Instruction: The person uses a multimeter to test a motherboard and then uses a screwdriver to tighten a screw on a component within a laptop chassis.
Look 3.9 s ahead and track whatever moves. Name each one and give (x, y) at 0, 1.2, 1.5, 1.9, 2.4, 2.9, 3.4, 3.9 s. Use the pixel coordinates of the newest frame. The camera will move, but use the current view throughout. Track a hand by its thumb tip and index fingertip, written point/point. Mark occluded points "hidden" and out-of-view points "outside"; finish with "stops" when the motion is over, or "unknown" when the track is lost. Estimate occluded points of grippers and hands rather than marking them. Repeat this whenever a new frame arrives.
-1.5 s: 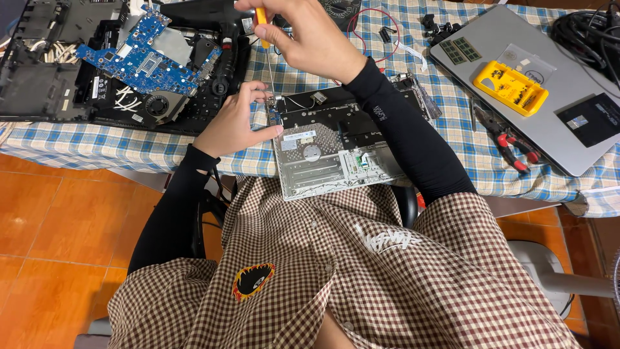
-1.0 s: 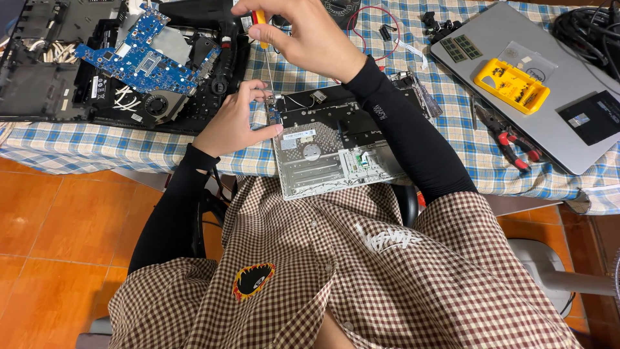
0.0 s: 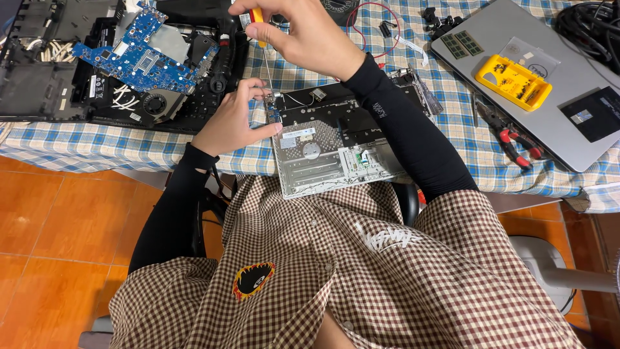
right hand: (247, 32)/(236, 11) (248, 32)/(235, 10) (252, 34)/(236, 12) (248, 39)/(235, 16) (255, 34)/(253, 21) (287, 23)/(277, 17) (265, 24)/(262, 23) (262, 24)/(267, 19)

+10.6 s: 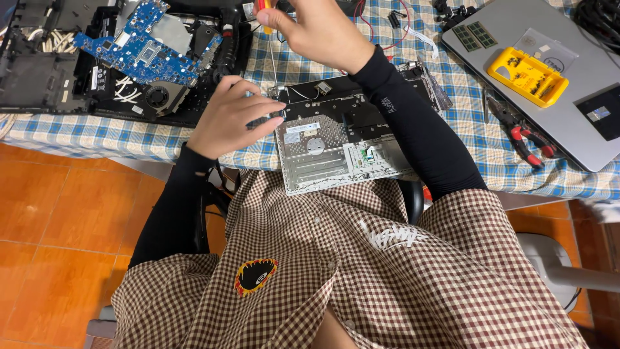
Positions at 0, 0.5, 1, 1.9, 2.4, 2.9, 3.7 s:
left hand: (282, 123)/(283, 108) (399, 288)/(414, 285) (336, 217)/(340, 217) (280, 123)/(278, 116) stops

